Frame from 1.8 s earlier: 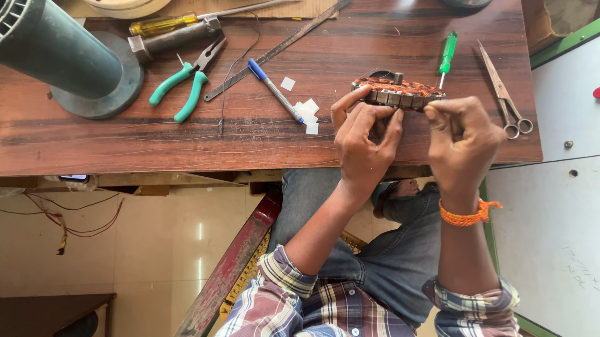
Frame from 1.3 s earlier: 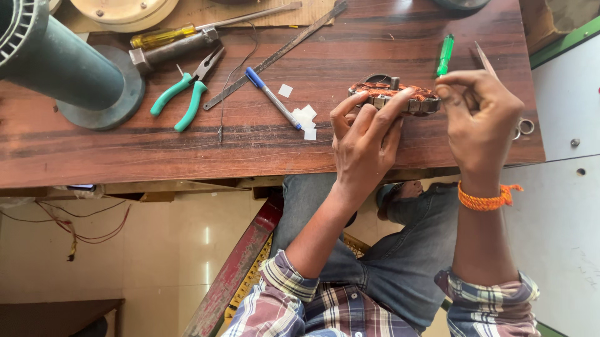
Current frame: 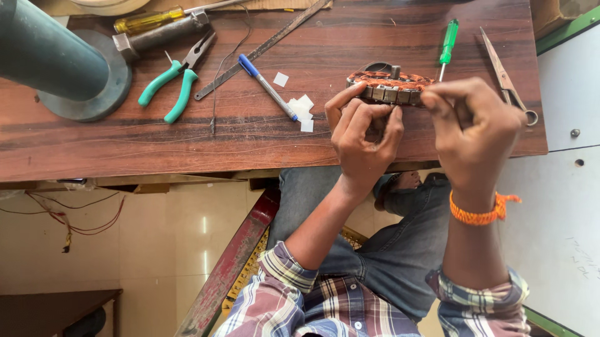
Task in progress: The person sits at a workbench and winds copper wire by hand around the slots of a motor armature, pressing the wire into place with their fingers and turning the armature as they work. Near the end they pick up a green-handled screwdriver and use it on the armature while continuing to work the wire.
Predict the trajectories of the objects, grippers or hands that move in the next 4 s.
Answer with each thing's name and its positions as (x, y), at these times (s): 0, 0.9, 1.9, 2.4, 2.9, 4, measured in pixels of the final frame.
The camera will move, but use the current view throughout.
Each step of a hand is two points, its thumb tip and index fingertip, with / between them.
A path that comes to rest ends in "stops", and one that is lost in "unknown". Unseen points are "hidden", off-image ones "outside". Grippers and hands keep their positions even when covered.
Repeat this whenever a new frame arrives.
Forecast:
left hand: (395, 110)/(388, 113) (397, 119)/(405, 111) (398, 110)/(391, 114) (399, 111)/(393, 116) (394, 124)/(413, 112) (396, 109)/(389, 115)
right hand: (428, 94)/(437, 95) (419, 122)/(422, 123) (421, 72)/(425, 69) (441, 78)/(450, 76) (418, 125)/(418, 124) (406, 63)/(413, 68)

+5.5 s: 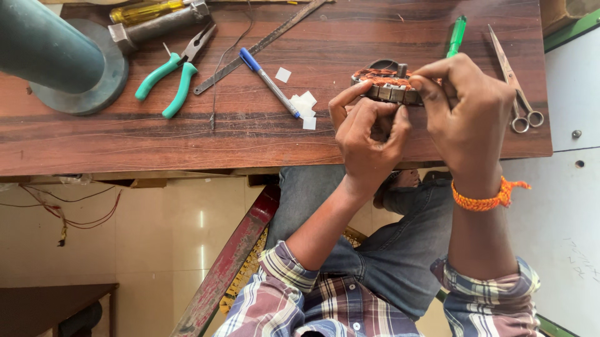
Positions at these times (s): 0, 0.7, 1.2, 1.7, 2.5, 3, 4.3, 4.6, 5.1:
left hand: (402, 110)/(395, 115) (406, 115)/(410, 109) (410, 112)/(404, 113) (402, 107)/(396, 111) (413, 120)/(428, 111) (408, 108)/(401, 115) (404, 119)/(400, 119) (400, 121)/(394, 119) (390, 120)/(386, 91)
right hand: (420, 75)/(427, 77) (430, 112)/(439, 119) (432, 118)/(441, 119) (427, 64)/(433, 68) (430, 121)/(437, 128) (441, 106)/(450, 113) (406, 162)/(405, 165) (375, 215)/(370, 202) (473, 86)/(474, 79)

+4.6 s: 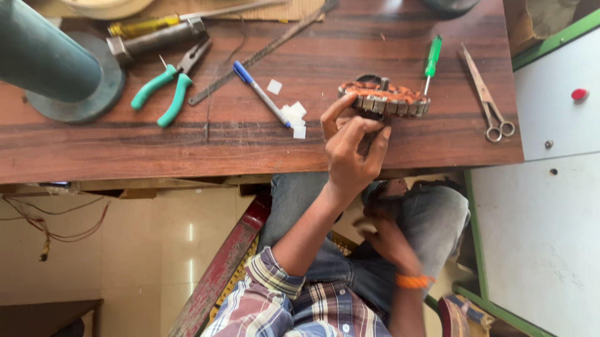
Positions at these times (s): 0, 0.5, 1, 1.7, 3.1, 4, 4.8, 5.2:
copper-wound motor armature: (384, 97) (385, 99) (391, 103) (397, 106) stops
green-handled screwdriver: (432, 62) (432, 62) (463, 51) (450, 131) (448, 130) (454, 139) (440, 161) (464, 147)
left hand: (383, 132)/(379, 130) (374, 130)/(369, 103) (389, 133)/(390, 98) (385, 127)/(397, 102) (380, 128)/(393, 103) (375, 129)/(391, 103) (381, 136)/(393, 102) (391, 133)/(392, 98)
right hand: (363, 223)/(359, 210) (450, 100)/(451, 94) (449, 86)/(465, 57) (422, 144)/(444, 141) (420, 135)/(427, 144) (416, 151)/(423, 149) (404, 156)/(424, 154) (431, 145)/(445, 152)

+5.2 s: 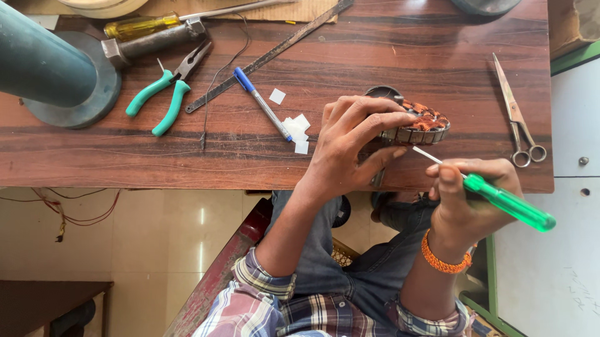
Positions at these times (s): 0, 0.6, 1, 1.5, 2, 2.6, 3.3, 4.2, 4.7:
green-handled screwdriver: (487, 190) (508, 166) (494, 187) (478, 188) (458, 198) (534, 158) (509, 137) (518, 132) (495, 191)
left hand: (404, 151)/(408, 114) (414, 147)/(428, 118) (424, 143)/(434, 115) (418, 143)/(426, 117) (417, 142)/(421, 108) (423, 145)/(423, 112) (419, 147)/(429, 114) (414, 143)/(423, 112) (413, 151)/(423, 117)
right hand: (449, 167)/(464, 173) (451, 137)/(469, 148) (453, 148)/(469, 157) (439, 148)/(448, 156) (435, 153)/(445, 155) (470, 131)/(483, 142) (446, 120)/(457, 128) (460, 121)/(467, 134) (449, 163)/(459, 164)

